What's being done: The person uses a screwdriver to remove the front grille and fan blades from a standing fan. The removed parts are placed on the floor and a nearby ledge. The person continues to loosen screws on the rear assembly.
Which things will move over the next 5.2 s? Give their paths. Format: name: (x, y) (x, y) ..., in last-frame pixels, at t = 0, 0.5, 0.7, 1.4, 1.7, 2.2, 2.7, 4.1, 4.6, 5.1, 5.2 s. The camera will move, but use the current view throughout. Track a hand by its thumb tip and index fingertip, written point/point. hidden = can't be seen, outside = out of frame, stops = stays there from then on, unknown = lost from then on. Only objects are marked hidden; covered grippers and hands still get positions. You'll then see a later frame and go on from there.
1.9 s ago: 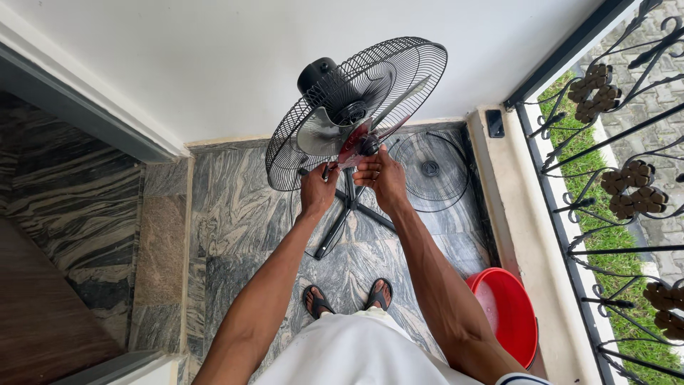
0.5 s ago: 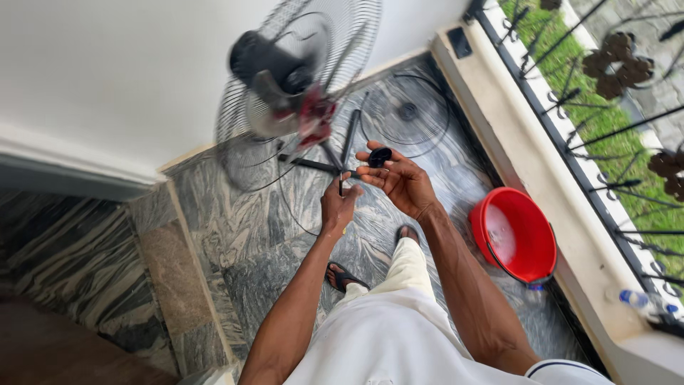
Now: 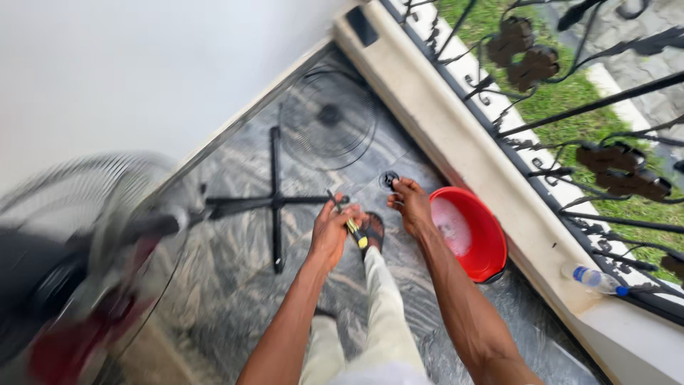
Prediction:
black round blade cap: (390, 180) (437, 97) (436, 90) (431, 190) stops
small red fan blade: (91, 321) (91, 321) (91, 321) (91, 321) (91, 321) (91, 321) (119, 330) (143, 302) (163, 277) (180, 276) (195, 272)
yellow and black screwdriver: (352, 226) (387, 165) (379, 183) (393, 171) (394, 177) (241, 279) (144, 306) (145, 287) (152, 325) (175, 313) (184, 308)
left hand: (348, 209)/(343, 196) (391, 151)/(386, 148) (382, 170)/(375, 171) (393, 154)/(392, 151) (397, 159)/(399, 152) (260, 272)/(258, 269) (148, 297)/(138, 278) (149, 275)/(164, 266) (152, 309)/(130, 301) (185, 301)/(179, 290) (193, 300)/(187, 287)
right hand: (398, 180)/(400, 181) (439, 114)/(444, 115) (437, 109)/(441, 109) (403, 166)/(398, 165) (396, 163)/(390, 163) (282, 221)/(281, 211) (201, 229)/(215, 220) (206, 229)/(214, 229) (220, 211)/(212, 231) (229, 228)/(220, 242) (240, 231)/(228, 245)

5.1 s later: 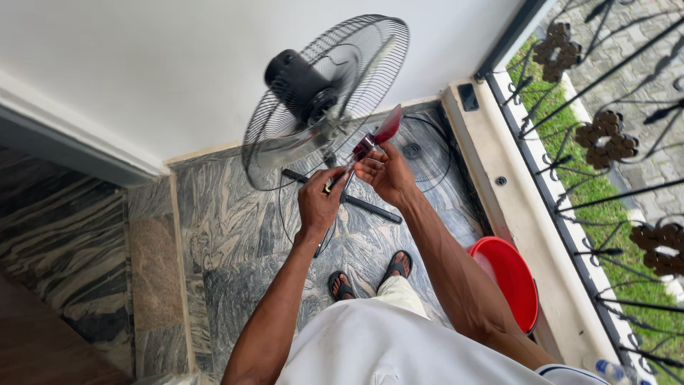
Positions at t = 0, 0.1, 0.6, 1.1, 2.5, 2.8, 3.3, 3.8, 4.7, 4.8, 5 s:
small red fan blade: (367, 145) (376, 148) (444, 169) (471, 140) (533, 195) stops
large translucent grey fan blade: (326, 128) (326, 128) (326, 128) (326, 128) (326, 128) (326, 128) (344, 178) (341, 156) (365, 154) (370, 173) (401, 182)
yellow and black screwdriver: (331, 184) (339, 183) (422, 178) (451, 147) (436, 185) (388, 219) (319, 254) (316, 217) (319, 195) (345, 210) (381, 226)
left hand: (344, 176)/(341, 167) (350, 178)/(349, 167) (421, 184)/(432, 169) (457, 148)/(454, 137) (446, 179)/(439, 165) (400, 221)/(398, 207) (344, 248)/(344, 241) (331, 200)/(325, 180) (341, 176)/(342, 168) (367, 200)/(366, 180) (402, 220)/(404, 208)
right hand: (381, 141)/(364, 153) (390, 146)/(370, 157) (478, 187)/(478, 191) (478, 162)/(481, 160) (460, 159)/(452, 157) (434, 178)/(425, 172) (350, 193)/(372, 166) (337, 158)/(364, 139) (363, 159)/(384, 142) (374, 167)/(394, 150) (400, 179)/(418, 166)

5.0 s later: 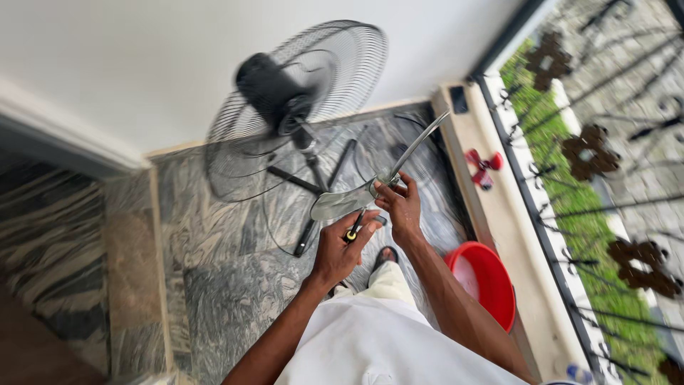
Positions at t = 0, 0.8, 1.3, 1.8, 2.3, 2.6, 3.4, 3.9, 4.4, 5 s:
large translucent grey fan blade: (383, 186) (562, 150) (533, 125) (541, 109) (591, 256) stops
yellow and black screwdriver: (354, 230) (485, 178) (492, 155) (470, 159) (512, 153) (515, 160) (328, 191) (363, 178) (380, 190) (371, 182)
left hand: (373, 226)/(377, 214) (503, 180)/(495, 175) (507, 153)/(501, 154) (481, 158)/(475, 160) (517, 140)/(516, 150) (526, 137)/(530, 142) (298, 172)/(308, 171) (313, 148)/(319, 153) (323, 151)/(336, 152) (316, 145)/(310, 145)
right hand: (379, 185)/(398, 173) (522, 170)/(509, 180) (506, 155)/(513, 170) (504, 146)/(519, 154) (525, 171)/(520, 174) (518, 165)/(506, 162) (334, 194)/(330, 196) (363, 180)/(360, 176) (382, 184)/(375, 188) (375, 178)/(369, 179)

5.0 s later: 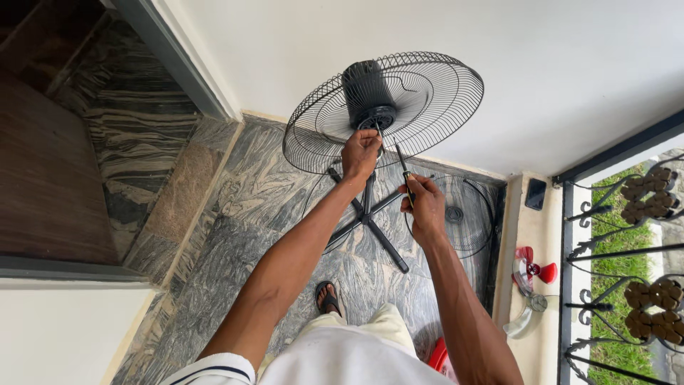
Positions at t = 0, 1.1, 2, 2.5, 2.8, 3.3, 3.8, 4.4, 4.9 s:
yellow and black screwdriver: (407, 180) (400, 169) (397, 163) (397, 162) (396, 162) (394, 160) (394, 156) (394, 158) (395, 151)
left hand: (380, 136)/(376, 135) (384, 133)/(381, 139) (383, 134)/(380, 145) (382, 134)/(379, 143) (384, 135)/(380, 141) (383, 135)/(369, 134) (384, 137)/(356, 129) stops
right hand: (412, 178)/(406, 178) (404, 162)/(399, 163) (402, 154)/(397, 155) (402, 155)/(397, 155) (401, 156)/(395, 155) (397, 156)/(392, 156) (393, 156)/(395, 154) (396, 155)/(394, 157) (394, 150)/(396, 149)

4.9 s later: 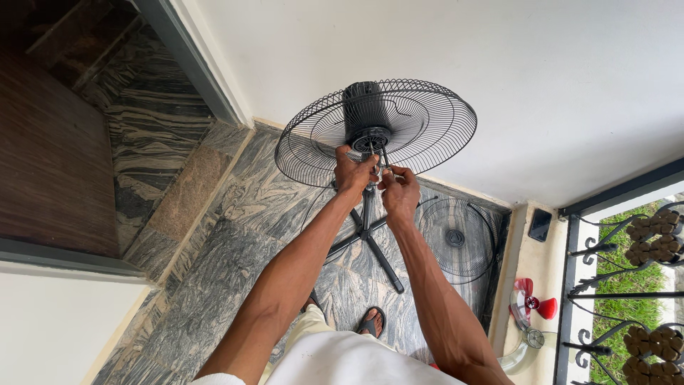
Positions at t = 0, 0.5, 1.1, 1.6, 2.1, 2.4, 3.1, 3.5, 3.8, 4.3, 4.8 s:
left hand: (378, 159)/(352, 149) (377, 156)/(352, 147) (378, 157)/(353, 148) (376, 156)/(352, 149) (377, 157)/(352, 150) (391, 162)/(384, 171) (392, 158)/(385, 157) (393, 156)/(386, 156) stops
right hand: (386, 171)/(388, 170) (394, 171)/(387, 166) (388, 172)/(389, 167) (393, 171)/(385, 169) (388, 172)/(390, 169) (400, 169)/(402, 171) (403, 172)/(401, 176) (395, 174)/(401, 174) stops

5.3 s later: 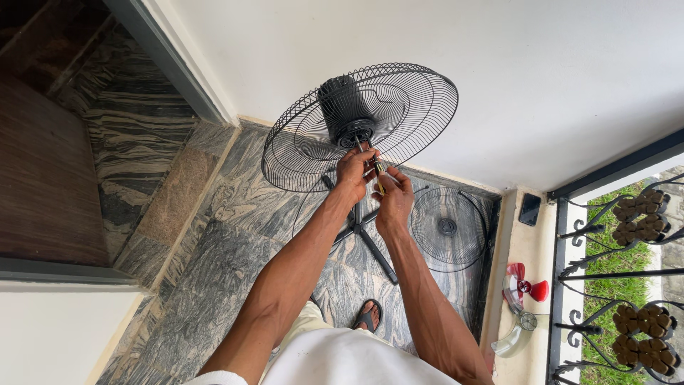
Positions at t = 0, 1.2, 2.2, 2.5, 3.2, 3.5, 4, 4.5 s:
yellow and black screwdriver: (378, 173) (381, 174) (378, 179) (380, 175) (380, 179) (367, 193) (363, 190) (359, 187)
left hand: (371, 151)/(368, 145) (371, 148)/(365, 147) (368, 149)/(363, 147) (366, 149)/(361, 148) (363, 148)/(362, 149) (332, 160)/(341, 160) (332, 152)/(336, 152) (335, 138)/(347, 155)
right hand: (384, 175)/(386, 171) (379, 176)/(382, 168) (385, 178)/(382, 171) (381, 180)/(382, 168) (385, 187)/(387, 177) (373, 202)/(370, 190) (371, 188)/(363, 189) (366, 182)/(358, 182)

